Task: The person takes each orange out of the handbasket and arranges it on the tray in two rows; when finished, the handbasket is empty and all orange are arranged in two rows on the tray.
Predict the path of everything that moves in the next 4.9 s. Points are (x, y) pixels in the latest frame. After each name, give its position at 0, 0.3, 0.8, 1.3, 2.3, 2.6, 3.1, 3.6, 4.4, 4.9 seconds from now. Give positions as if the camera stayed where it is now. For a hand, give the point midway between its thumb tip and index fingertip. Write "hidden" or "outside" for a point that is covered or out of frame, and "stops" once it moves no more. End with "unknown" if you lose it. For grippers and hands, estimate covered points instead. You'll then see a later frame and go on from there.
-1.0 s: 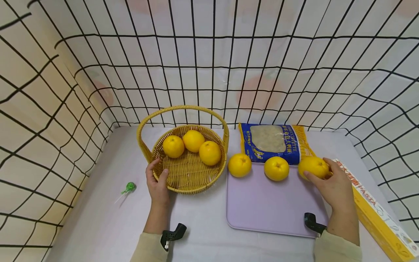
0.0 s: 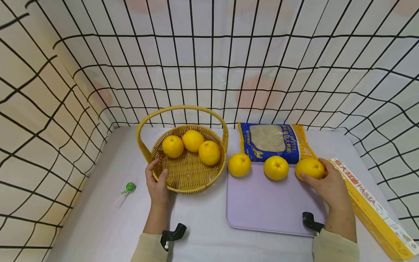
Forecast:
orange: (209, 153) (209, 153) (209, 153) (209, 153) (209, 153) (209, 153) (209, 153) (209, 153) (204, 156) (196, 162)
right hand: (312, 165) (314, 163) (319, 157) (300, 155) (248, 170) (232, 174) (214, 167) (205, 156) (202, 154) (198, 161)

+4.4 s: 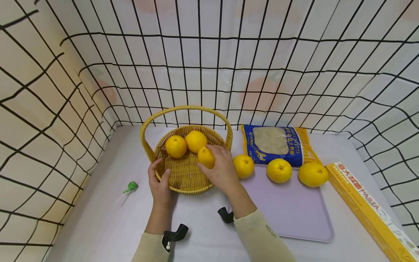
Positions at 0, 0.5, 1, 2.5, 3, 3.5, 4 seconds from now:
orange: (207, 156) (199, 163) (195, 163) (187, 164) stops
right hand: (205, 155) (201, 162) (199, 164) (187, 170) (189, 165) stops

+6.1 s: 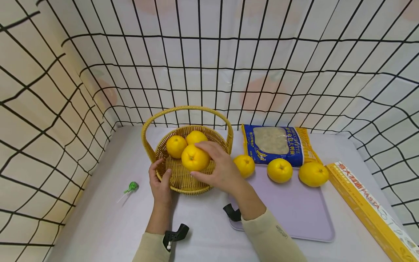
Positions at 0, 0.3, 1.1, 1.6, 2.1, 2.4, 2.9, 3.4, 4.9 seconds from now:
orange: (195, 157) (203, 163) (223, 181) (235, 198) (240, 210) (240, 214) stops
right hand: (196, 159) (204, 164) (226, 181) (236, 197) (239, 209) (238, 213) (240, 213) (239, 211) (207, 162)

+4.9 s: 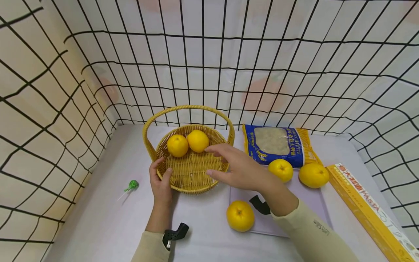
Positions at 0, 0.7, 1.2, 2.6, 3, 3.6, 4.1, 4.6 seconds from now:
right hand: (209, 162) (184, 150) (179, 146) (175, 143) stops

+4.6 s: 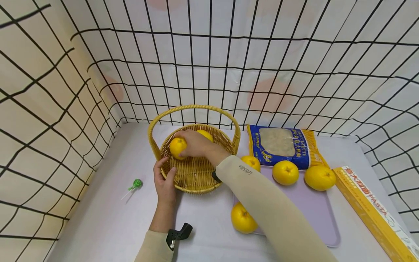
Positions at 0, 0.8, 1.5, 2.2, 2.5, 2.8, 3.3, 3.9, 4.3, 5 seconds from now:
orange: (179, 148) (185, 155) (213, 165) (246, 176) (262, 184) (278, 196) (292, 214) (297, 223) stops
right hand: (179, 145) (185, 152) (211, 162) (243, 176) (259, 182) (273, 192) (287, 210) (294, 221) stops

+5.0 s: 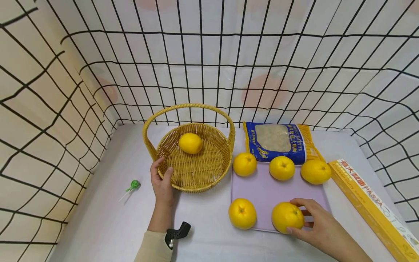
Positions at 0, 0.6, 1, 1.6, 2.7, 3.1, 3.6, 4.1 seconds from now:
right hand: (289, 213) (288, 200) (266, 195) (230, 183) (195, 146) (191, 142) (189, 139) (192, 140)

